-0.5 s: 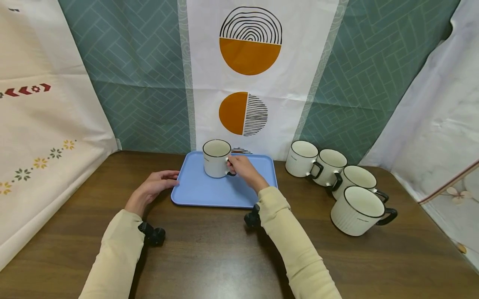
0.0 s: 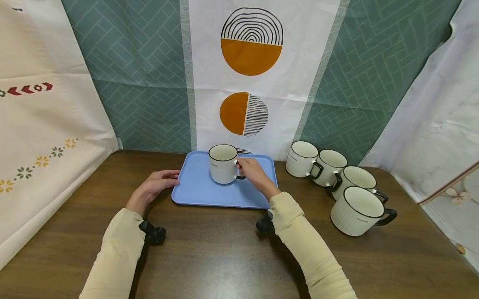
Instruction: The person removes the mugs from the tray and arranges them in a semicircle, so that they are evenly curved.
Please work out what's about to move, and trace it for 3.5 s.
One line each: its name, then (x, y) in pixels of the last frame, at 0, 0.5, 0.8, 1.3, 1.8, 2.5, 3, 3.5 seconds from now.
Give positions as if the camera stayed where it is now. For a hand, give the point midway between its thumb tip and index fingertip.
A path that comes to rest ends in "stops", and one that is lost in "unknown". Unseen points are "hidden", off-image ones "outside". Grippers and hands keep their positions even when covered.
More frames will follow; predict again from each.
white mug with black rim and handle: (224, 164) (240, 167) (252, 169) (277, 186) (300, 206) (317, 220) (331, 225) hidden
right hand: (235, 164) (254, 169) (269, 171) (297, 190) (322, 211) (342, 233) (358, 239) unknown

